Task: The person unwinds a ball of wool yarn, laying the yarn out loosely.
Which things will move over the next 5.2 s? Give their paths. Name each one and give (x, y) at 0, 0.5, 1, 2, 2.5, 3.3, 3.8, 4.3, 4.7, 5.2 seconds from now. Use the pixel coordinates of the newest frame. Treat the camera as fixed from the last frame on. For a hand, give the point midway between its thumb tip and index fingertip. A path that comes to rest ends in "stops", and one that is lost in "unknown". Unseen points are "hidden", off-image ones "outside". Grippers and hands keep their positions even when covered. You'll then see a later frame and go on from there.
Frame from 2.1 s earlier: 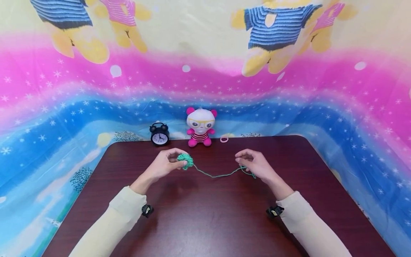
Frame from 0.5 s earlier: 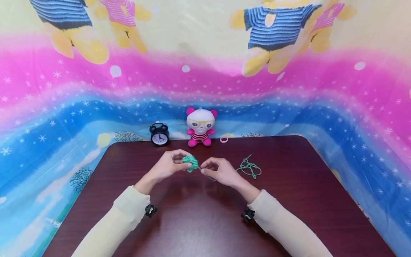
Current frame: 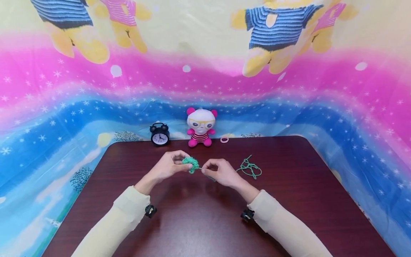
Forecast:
green wool yarn ball: (191, 164) (186, 162) (184, 165) (181, 163) (176, 160) (177, 158) (178, 158) (180, 160) stops
left hand: (193, 164) (191, 160) (188, 164) (186, 161) (181, 161) (178, 157) (179, 155) (183, 157) stops
right hand: (204, 172) (215, 164) (229, 152) (259, 140) (275, 136) (288, 139) (287, 143) (280, 148) (271, 150) (253, 155)

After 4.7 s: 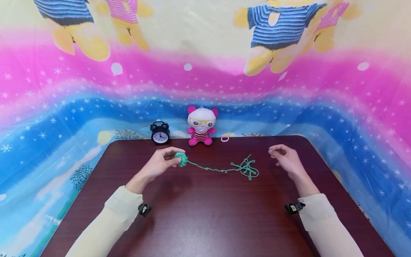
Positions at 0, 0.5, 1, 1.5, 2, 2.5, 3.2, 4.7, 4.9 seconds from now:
green wool yarn ball: (182, 159) (183, 159) (185, 161) (187, 162) (190, 164) (192, 166) (188, 162) (176, 158) (177, 160)
left hand: (185, 157) (186, 157) (188, 158) (191, 160) (193, 161) (195, 162) (191, 161) (182, 156) (182, 159)
right hand: (272, 149) (253, 154) (233, 162) (215, 166) (205, 169) (200, 171) (209, 171) (248, 151) (253, 148)

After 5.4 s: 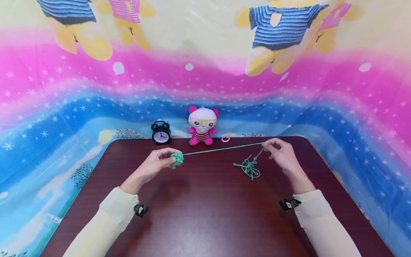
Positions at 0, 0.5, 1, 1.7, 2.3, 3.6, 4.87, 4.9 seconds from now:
right hand: (266, 144) (283, 142) (297, 142) (294, 151) (284, 163) (239, 164) (204, 166) (203, 166)

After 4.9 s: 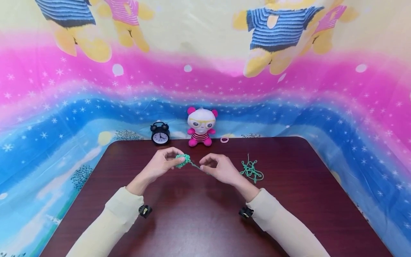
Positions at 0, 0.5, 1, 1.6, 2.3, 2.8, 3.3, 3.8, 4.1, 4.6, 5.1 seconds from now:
green wool yarn ball: (183, 160) (185, 161) (185, 163) (179, 162) (177, 163) (174, 158) (172, 156) (170, 157) (173, 158) (177, 161) (176, 161)
left hand: (186, 158) (188, 159) (188, 161) (184, 161) (181, 159) (175, 157) (175, 156) (173, 157) (175, 159) (178, 158) (179, 158)
right hand: (202, 166) (195, 167) (201, 162) (220, 152) (244, 143) (263, 141) (278, 142) (288, 141) (288, 145) (279, 154) (273, 157)

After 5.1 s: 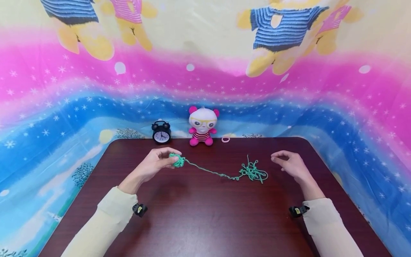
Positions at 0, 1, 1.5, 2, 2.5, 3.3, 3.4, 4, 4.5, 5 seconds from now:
green wool yarn ball: (177, 160) (180, 161) (180, 162) stops
left hand: (181, 157) (184, 160) (185, 160) (186, 160) (188, 162) (188, 163) (186, 162) (188, 164) (186, 162) (185, 162)
right hand: (274, 157) (238, 161) (219, 165) (207, 168) (197, 169) (197, 170) (200, 168) (214, 160) (217, 158) (228, 153)

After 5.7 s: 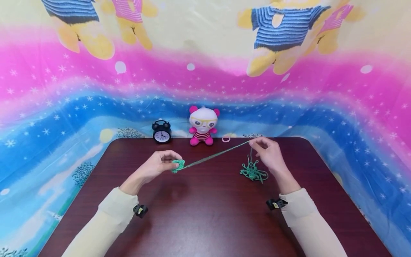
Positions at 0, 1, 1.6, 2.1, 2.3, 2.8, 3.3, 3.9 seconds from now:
right hand: (252, 143) (289, 139) (297, 139) (308, 139) (314, 139) (308, 146) (297, 152) (276, 153)

